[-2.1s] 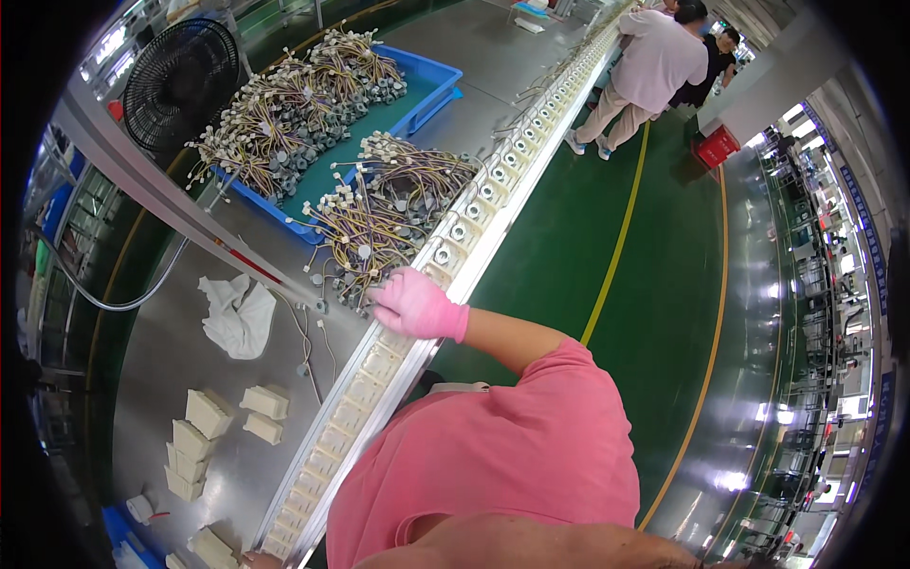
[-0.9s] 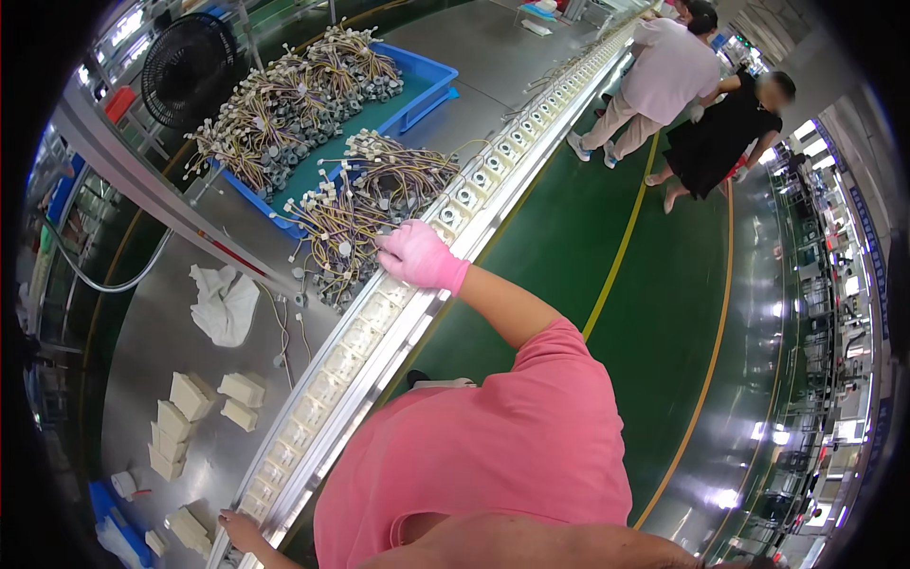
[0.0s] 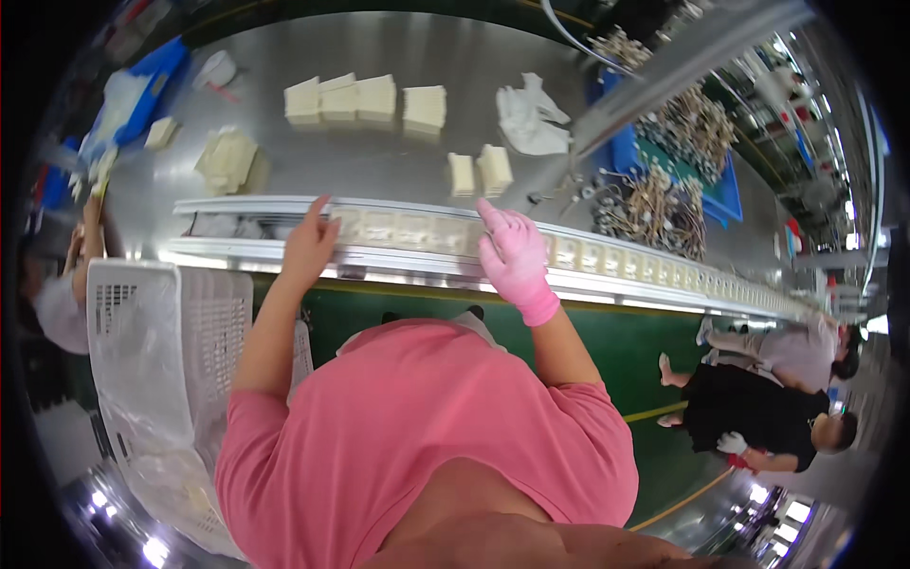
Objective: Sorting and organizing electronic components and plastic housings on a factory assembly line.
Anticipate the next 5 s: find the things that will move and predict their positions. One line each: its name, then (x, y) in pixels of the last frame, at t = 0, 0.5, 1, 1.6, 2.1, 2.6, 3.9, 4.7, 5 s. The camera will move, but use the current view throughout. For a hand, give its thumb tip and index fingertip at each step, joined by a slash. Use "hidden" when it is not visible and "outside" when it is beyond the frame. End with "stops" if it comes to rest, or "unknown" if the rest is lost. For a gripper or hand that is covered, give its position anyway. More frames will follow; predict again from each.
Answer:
row of cream plastic housings: (412, 230) (414, 234) (414, 234) (414, 234) (414, 234) (414, 234) (493, 239) (556, 252) (556, 252)
cream plastic housing frame: hidden (196, 160) (210, 159) (244, 115) (338, 151) (307, 134) hidden hidden hidden
small cream plastic cover: hidden hidden hidden (396, 160) (368, 169) (338, 158) hidden hidden hidden
left hand: (336, 221)/(327, 197) (285, 201)/(285, 186) (226, 154)/(220, 150) (239, 104)/(243, 106) (353, 154)/(363, 156) (329, 145)/(347, 139) (230, 148)/(239, 123) (248, 140)/(253, 135) (242, 181)/(254, 178)
right hand: (486, 235)/(484, 202) (497, 157)/(511, 139) (498, 165)/(508, 153) (406, 157)/(402, 163) (370, 168)/(369, 169) (342, 167)/(352, 135) (349, 238)/(349, 208) (460, 166)/(481, 155) (461, 175)/(478, 162)

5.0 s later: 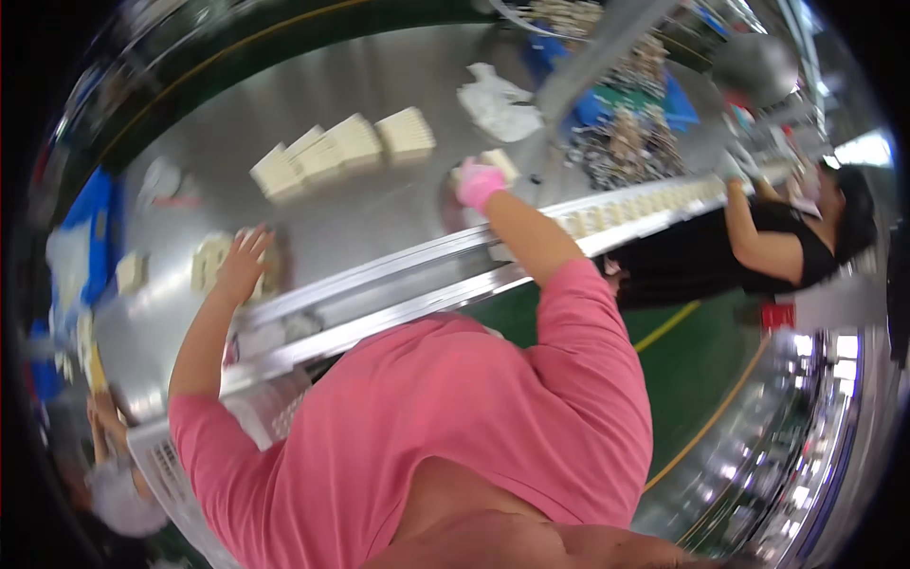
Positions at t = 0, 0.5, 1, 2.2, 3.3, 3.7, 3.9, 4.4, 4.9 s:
cream plastic housing frame: (263, 260) (307, 210) (375, 193) (464, 261) hidden hidden hidden hidden hidden
cream plastic housing frame: hidden (250, 247) (250, 247) (250, 247) (353, 196) (348, 187) (353, 185) (366, 211) (458, 267)
small cream plastic cover: (458, 179) (462, 169) (389, 203) hidden hidden hidden hidden hidden hidden
small cream plastic cover: hidden hidden hidden hidden (383, 207) (362, 204) (364, 203) hidden hidden
left hand: (254, 276)/(265, 268) (293, 210)/(296, 193) (375, 195)/(379, 193) (310, 217)/(311, 196) (351, 195)/(356, 191) (338, 196)/(351, 180) (341, 194)/(350, 176) (375, 207)/(380, 198) (275, 244)/(268, 247)
right hand: (466, 182)/(476, 165) (462, 172)/(472, 161) (393, 211)/(392, 205) (461, 242)/(462, 230) (390, 200)/(391, 202) (369, 206)/(362, 177) (373, 205)/(366, 174) (402, 193)/(383, 156) (443, 246)/(452, 233)

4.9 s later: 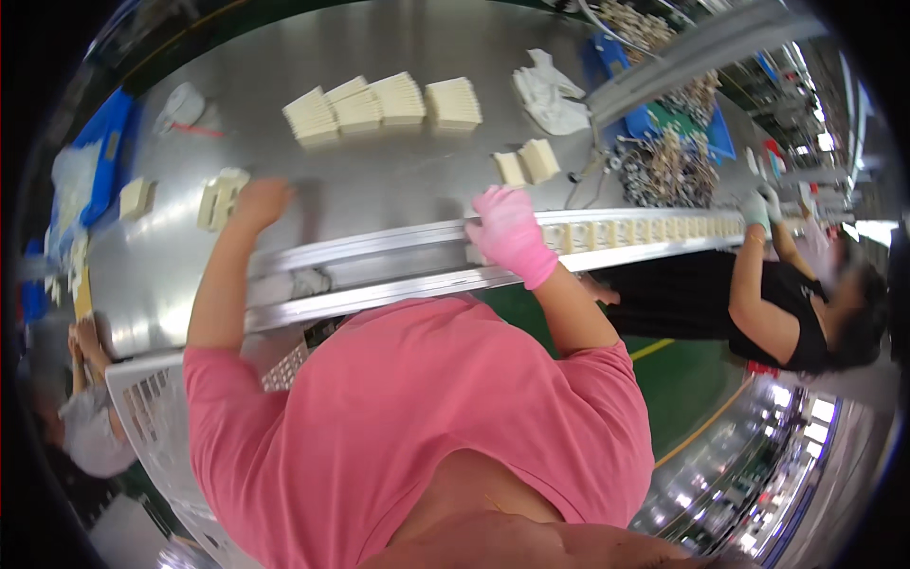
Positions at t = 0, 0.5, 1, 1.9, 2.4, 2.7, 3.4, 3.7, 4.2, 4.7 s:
cream plastic housing frame: (229, 199) (304, 235) (328, 196) (385, 156) (401, 172) (412, 244) (461, 253) stops
cream plastic housing frame: (209, 205) (209, 205) (209, 205) (209, 205) (209, 205) (209, 205) (267, 178) (276, 177) (293, 175) (404, 162)
small cream plastic cover: hidden hidden (492, 139) (396, 173) hidden hidden hidden hidden hidden hidden
small cream plastic cover: hidden hidden hidden hidden hidden hidden hidden hidden (481, 154) (409, 169)
left hand: (289, 196)/(280, 198) (289, 217)/(291, 215) (298, 187)/(300, 178) (379, 160)/(388, 145) (407, 175)/(406, 161) (426, 224)/(435, 228) (301, 179)/(275, 163) (312, 183)/(295, 158) (288, 161)/(286, 164) (400, 156)/(400, 153)
right hand: (469, 227)/(480, 216) (480, 171)/(483, 159) (484, 166)/(490, 152) (403, 175)/(403, 150) (435, 171)/(423, 145) (433, 232)/(408, 206) (485, 160)/(490, 148) (489, 172)/(501, 164) (486, 164)/(495, 160) (416, 171)/(420, 162)

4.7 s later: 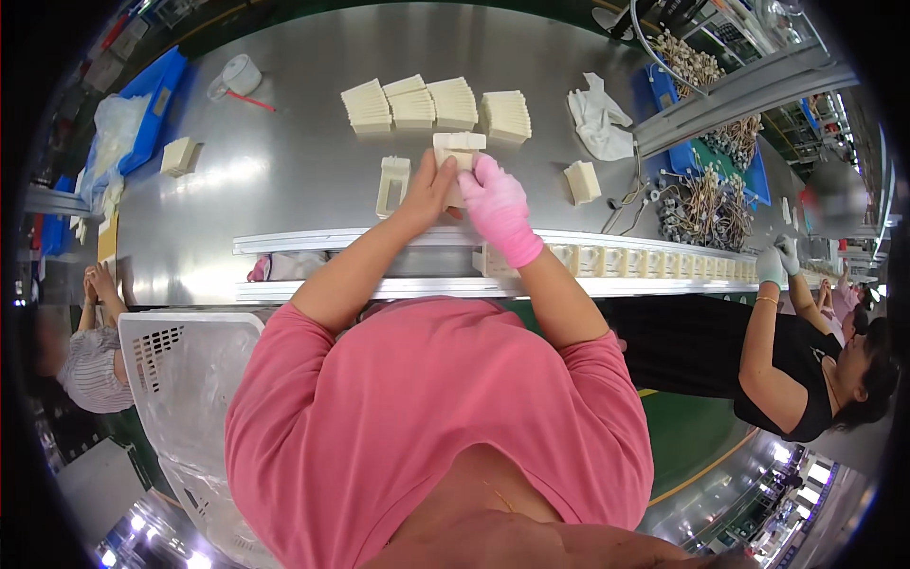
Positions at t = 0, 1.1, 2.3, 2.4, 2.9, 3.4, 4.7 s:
cream plastic housing frame: (456, 162) (451, 224) (463, 259) (463, 259) (463, 259) (463, 259) hidden
cream plastic housing frame: (392, 186) (392, 186) (419, 153) (441, 155) (454, 150) (456, 175) hidden
small cream plastic cover: hidden hidden (579, 169) (524, 171) (459, 168) hidden hidden
left hand: (454, 157)/(453, 153) (465, 192)/(471, 203) (420, 134)/(425, 134) (436, 145)/(437, 143) (445, 156)/(453, 148) (463, 177)/(467, 169) (392, 270)/(388, 248)
right hand: (467, 173)/(471, 166) (470, 211)/(458, 178) (577, 165)/(583, 163) (532, 164)/(534, 168) (464, 175)/(467, 152) (490, 180)/(486, 151) (418, 251)/(393, 245)

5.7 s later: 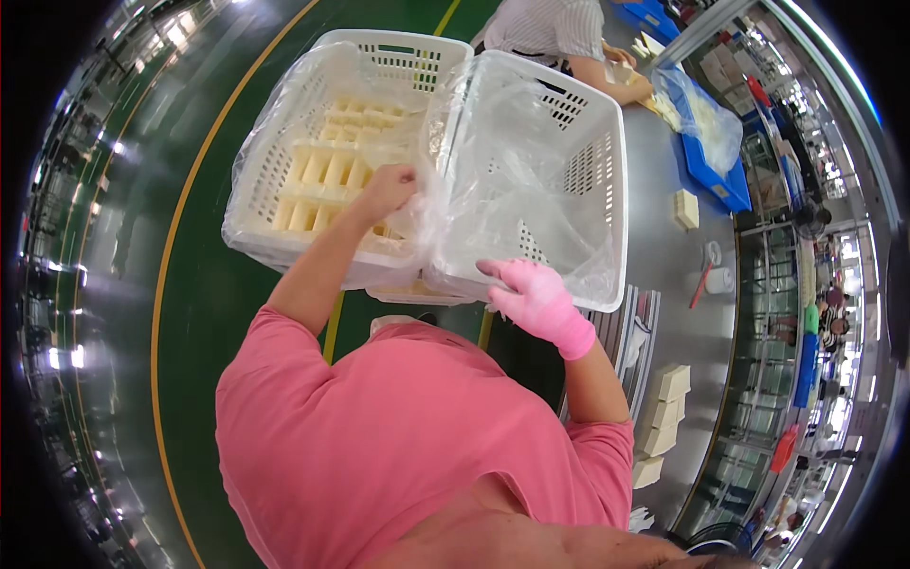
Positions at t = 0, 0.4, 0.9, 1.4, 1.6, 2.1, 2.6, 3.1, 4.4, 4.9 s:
clear plastic crate liner: (355, 156) (350, 156) (347, 151) (344, 148) (354, 152) (369, 155) (374, 136) (385, 137) (376, 139) (376, 153)
left hand: (421, 191)/(416, 188) (506, 252)/(516, 245) (357, 148)/(353, 150) (317, 109)/(313, 91) (373, 104)/(376, 77) (395, 110)/(398, 80) (365, 19)/(365, 27) (385, 44)/(373, 39) (383, 38)/(378, 25) (464, 135)/(476, 127)
right hand: (496, 292)/(490, 267) (493, 233)/(499, 192) (399, 161)/(407, 164) (484, 135)/(509, 123) (487, 131)/(513, 115) (484, 137)/(503, 106) (472, 95)/(474, 81) (525, 74)/(532, 75) (447, 112)/(465, 124) (437, 159)/(458, 155)

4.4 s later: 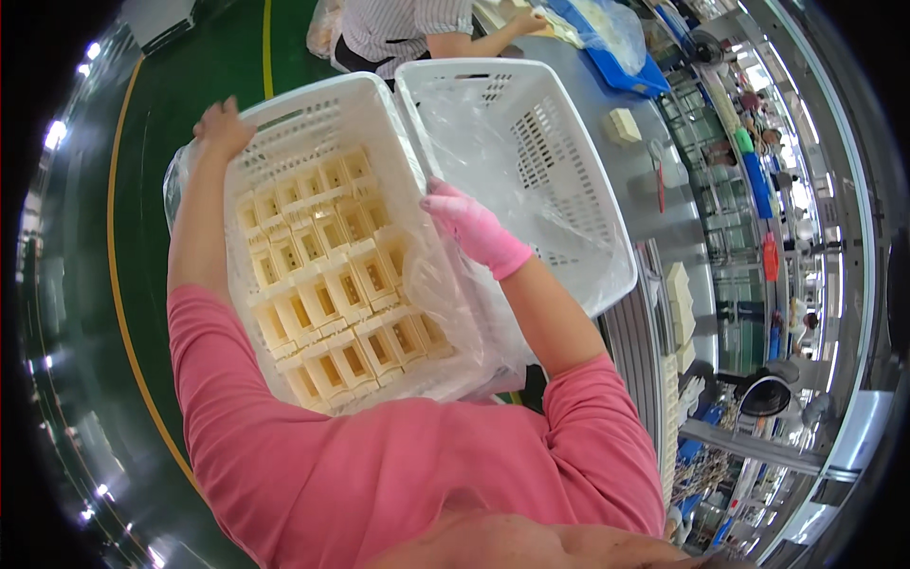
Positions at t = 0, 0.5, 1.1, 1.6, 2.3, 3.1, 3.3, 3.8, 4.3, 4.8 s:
clear plastic crate liner: (338, 256) (348, 269) (345, 270) (341, 262) (339, 268) (338, 275) stops
left hand: (247, 117)/(230, 103) (428, 195)/(434, 177) (423, 161)/(410, 158) (429, 167)/(415, 159) (449, 246)/(451, 230) (300, 212)/(270, 218) (315, 261)/(278, 272) (308, 281)/(280, 300) (307, 282)/(287, 299) (307, 276)/(293, 291)
right hand: (428, 202)/(428, 185) (449, 263)/(448, 230) (488, 382)/(502, 345) (467, 355)/(467, 339) (470, 355)/(480, 350) (375, 236)/(380, 230) (378, 249)/(384, 248) (383, 262)/(393, 260) (369, 265)/(385, 263) (365, 261)/(374, 263)

